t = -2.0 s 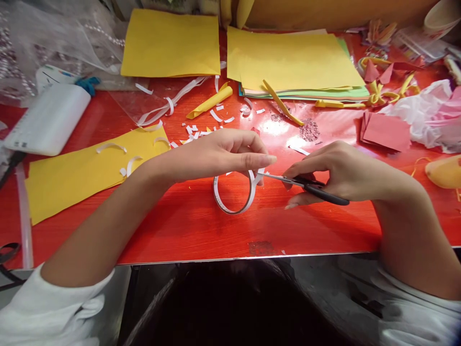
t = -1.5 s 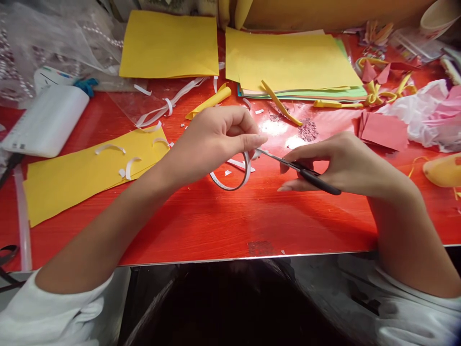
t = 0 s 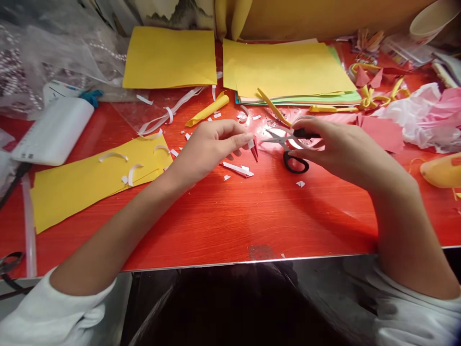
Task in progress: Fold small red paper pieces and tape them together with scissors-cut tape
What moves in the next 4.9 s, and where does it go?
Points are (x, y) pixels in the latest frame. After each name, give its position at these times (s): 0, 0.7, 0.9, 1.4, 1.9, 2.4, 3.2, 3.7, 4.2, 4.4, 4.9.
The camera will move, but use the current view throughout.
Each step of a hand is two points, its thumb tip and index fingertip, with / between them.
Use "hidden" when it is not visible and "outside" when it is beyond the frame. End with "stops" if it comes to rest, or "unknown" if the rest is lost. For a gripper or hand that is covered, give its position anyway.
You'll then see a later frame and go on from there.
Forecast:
folded red paper with white tape strip: (238, 169) (238, 169) (238, 169) (238, 169) (238, 169) (245, 173) stops
small piece of white tape: (251, 143) (264, 149) (266, 151) (267, 154) (273, 152) (256, 175) (253, 176) stops
left hand: (255, 136)/(252, 147) (261, 145)/(265, 151) (261, 147)/(266, 152) (261, 153)/(270, 156) (254, 154)/(274, 148) (242, 172)/(240, 168) (248, 170)/(256, 174) stops
right hand: (293, 150)/(292, 131) (277, 155)/(266, 156) (272, 156)/(265, 160) (271, 155)/(271, 161) (276, 153)/(277, 159) (260, 179)/(261, 181) (257, 178)/(258, 183) stops

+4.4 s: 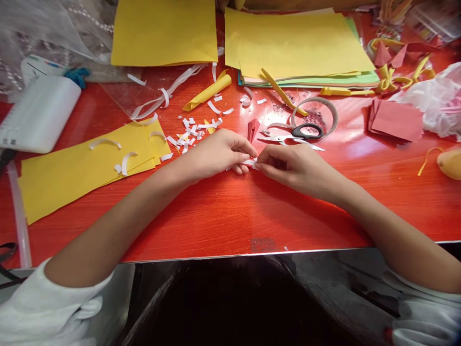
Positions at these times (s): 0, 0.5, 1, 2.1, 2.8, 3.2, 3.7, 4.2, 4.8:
folded red paper with white tape strip: (248, 162) (248, 162) (249, 162) (254, 156) (250, 145) (265, 154) (256, 142) (256, 134) (262, 147)
left hand: (251, 159)/(261, 162) (251, 160)/(259, 163) (251, 159)/(260, 162) (249, 152)/(261, 154) (263, 132)/(261, 138) (273, 136)/(266, 142) (254, 123)/(248, 128) (244, 128)/(251, 111) (251, 151)/(261, 144)
right hand: (258, 167)/(262, 172) (259, 167)/(264, 172) (260, 169)/(262, 171) (264, 151)/(276, 166) (271, 138)/(266, 147) (268, 146)/(265, 147) (260, 162)/(259, 168) (271, 150)/(256, 159) (265, 148)/(256, 165)

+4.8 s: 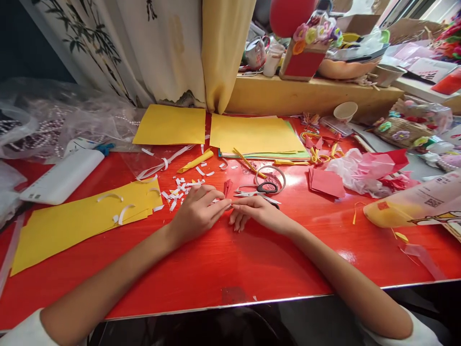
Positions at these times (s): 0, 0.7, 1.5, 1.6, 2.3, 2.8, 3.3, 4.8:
folded red paper with white tape strip: (230, 204) (231, 204) (230, 209) (230, 209) (230, 219) (230, 205) stops
left hand: (224, 206)/(230, 201) (226, 204)/(229, 199) (231, 208)/(226, 208) (230, 207)/(225, 208) (230, 206)/(232, 203) (229, 198)/(230, 197) (230, 201)/(229, 205) (224, 197)/(229, 194)
right hand: (231, 206)/(228, 217) (232, 204)/(230, 214) (232, 208)/(231, 220) (231, 208)/(232, 220) (231, 199)/(234, 208) (226, 211)/(235, 224) (232, 203)/(229, 216) (228, 211)/(229, 220)

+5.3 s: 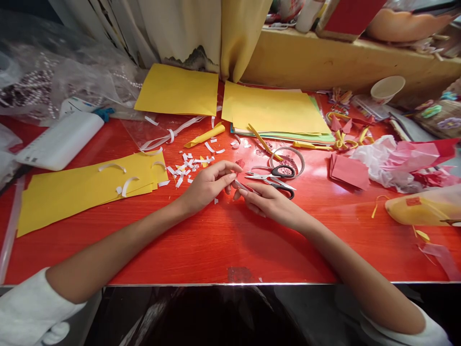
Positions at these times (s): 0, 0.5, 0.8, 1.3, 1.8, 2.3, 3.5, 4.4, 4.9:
folded red paper with white tape strip: (242, 186) (253, 188) (252, 187) (241, 173) (245, 166) (257, 182) (241, 198) (248, 189) (247, 195)
small piece of white tape: hidden hidden hidden (250, 176) (254, 163) (258, 174) (240, 191) hidden hidden
left hand: (238, 175)/(242, 173) (241, 177)/(245, 180) (242, 178)/(243, 184) (230, 165)/(230, 174) (230, 166)/(230, 177) (239, 178)/(242, 174) (240, 177)/(239, 187) (245, 187)/(258, 175) (246, 187)/(258, 176)
right hand: (241, 190)/(237, 201) (249, 179)/(245, 205) (248, 179)/(249, 205) (253, 172)/(243, 185) (258, 175)/(247, 172) (262, 173)/(260, 188) (242, 199)/(243, 202) (251, 193)/(245, 191) (251, 193)/(244, 191)

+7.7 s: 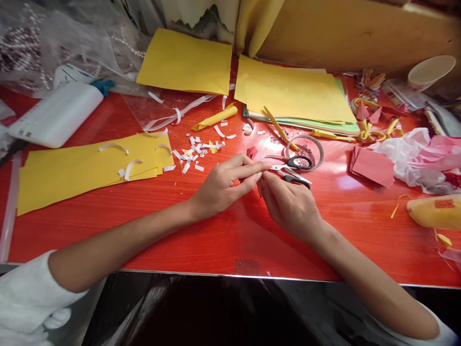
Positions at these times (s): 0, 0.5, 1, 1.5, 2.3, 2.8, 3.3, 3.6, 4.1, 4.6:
folded red paper with white tape strip: (260, 186) (260, 186) (259, 185) (258, 186) (267, 186) (271, 171) (266, 171) (262, 170) (264, 176) (262, 175)
left hand: (259, 178)/(282, 167) (259, 178)/(282, 167) (258, 177)/(278, 167) (260, 178)/(279, 168) (258, 175)/(269, 167) (262, 172)/(264, 171) (261, 174)/(264, 175) (259, 174)/(263, 175) (260, 175)/(263, 177) (255, 176)/(258, 177)
right hand: (265, 185)/(257, 179) (266, 185)/(255, 177) (266, 185)/(254, 179) (266, 186)/(255, 182) (267, 179)/(259, 183) (276, 165)/(272, 170) (269, 172)/(273, 166) (272, 175)/(263, 170) (270, 176)/(259, 173) (270, 178)/(260, 163)

